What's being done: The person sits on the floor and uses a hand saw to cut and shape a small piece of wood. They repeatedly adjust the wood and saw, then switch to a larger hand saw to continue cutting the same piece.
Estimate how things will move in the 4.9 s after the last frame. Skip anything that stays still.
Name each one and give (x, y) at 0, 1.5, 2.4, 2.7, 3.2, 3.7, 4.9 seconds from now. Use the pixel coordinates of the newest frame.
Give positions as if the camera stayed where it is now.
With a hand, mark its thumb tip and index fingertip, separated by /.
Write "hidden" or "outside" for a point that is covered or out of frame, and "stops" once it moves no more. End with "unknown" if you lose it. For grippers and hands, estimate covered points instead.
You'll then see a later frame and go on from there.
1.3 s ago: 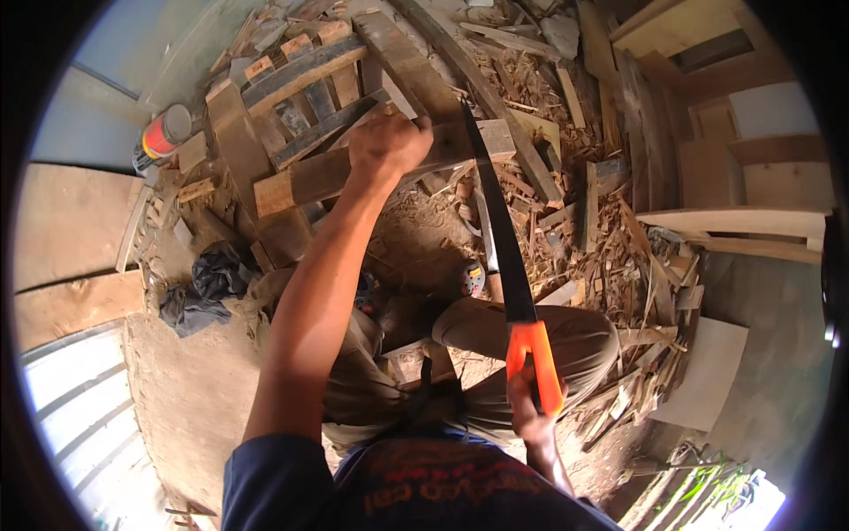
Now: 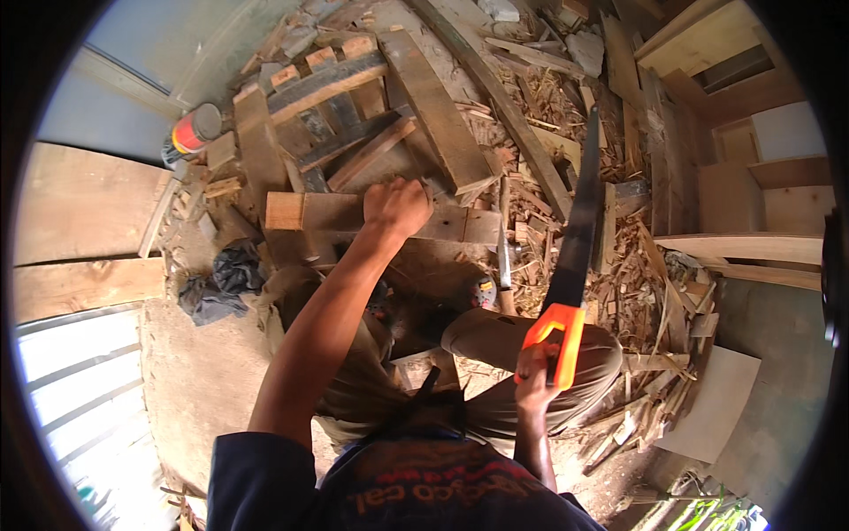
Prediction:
hand saw with orange handle: (570, 265) (485, 219) (486, 228) (495, 191) (506, 175) (507, 171) (529, 169)
short wooden beam with notched ends: (382, 216) (401, 177) (399, 184) (402, 173) (411, 152) (413, 150) (408, 197)
left hand: (425, 187)/(412, 207) (417, 140)/(408, 162) (412, 162)/(398, 165) (417, 150)/(402, 154) (435, 99)/(395, 102) (440, 99)/(391, 100) (418, 219)/(404, 178)
right hand: (538, 351)/(529, 357) (482, 306)/(486, 302) (486, 297)/(487, 300) (493, 248)/(503, 269) (514, 239)/(521, 248) (516, 231)/(526, 245) (547, 231)/(567, 258)

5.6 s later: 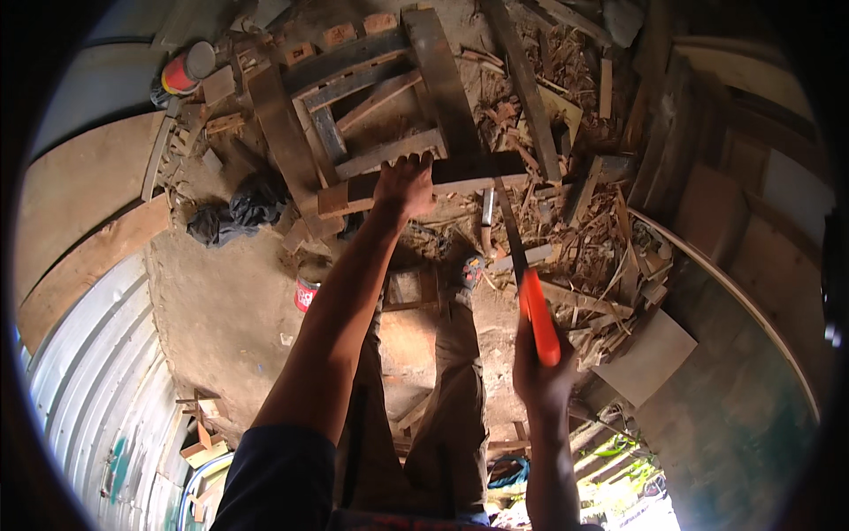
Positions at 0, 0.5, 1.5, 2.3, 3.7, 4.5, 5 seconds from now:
hand saw with orange handle: (520, 259) (521, 200) (526, 147) (502, 137) (536, 205) (477, 230) (455, 221)
short wooden beam with notched ends: (421, 179) (426, 171) (425, 164) (393, 128) (399, 181) (380, 183) (378, 185)
left hand: (426, 195)/(421, 157) (432, 190)/(423, 152) (436, 180)/(426, 151) (401, 151)/(384, 116) (449, 161)/(419, 132) (411, 152)/(393, 158) (402, 155)/(391, 167)
right hand: (522, 318)/(525, 329) (511, 243)/(524, 250) (529, 187)/(537, 203) (540, 221)/(541, 241) (518, 293)/(520, 297) (482, 297)/(488, 298) (457, 281)/(463, 282)

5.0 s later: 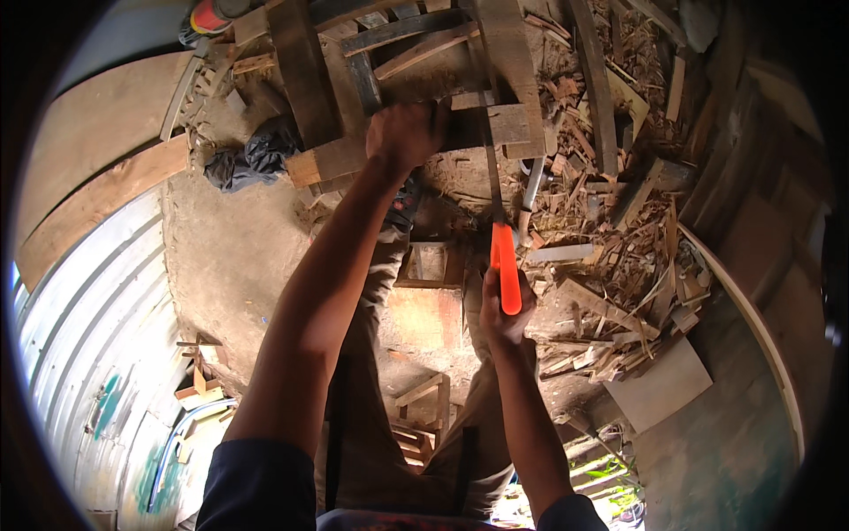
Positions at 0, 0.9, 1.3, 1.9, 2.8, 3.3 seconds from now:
hand saw with orange handle: (496, 196) (491, 190) (499, 195) (496, 205) (506, 209) (512, 226)
short wooden beam with notched ends: (409, 139) (408, 116) (410, 104) (405, 98) (407, 115) (409, 118)
left hand: (443, 107)/(428, 120) (445, 84)/(423, 95) (452, 72)/(437, 79) (441, 66)/(424, 70) (442, 80)/(432, 96) (447, 81)/(437, 97)
right hand: (487, 270)/(494, 273) (470, 279)/(492, 242) (496, 255)/(510, 235) (487, 258)/(505, 232) (499, 289)/(512, 278) (506, 314)/(516, 298)

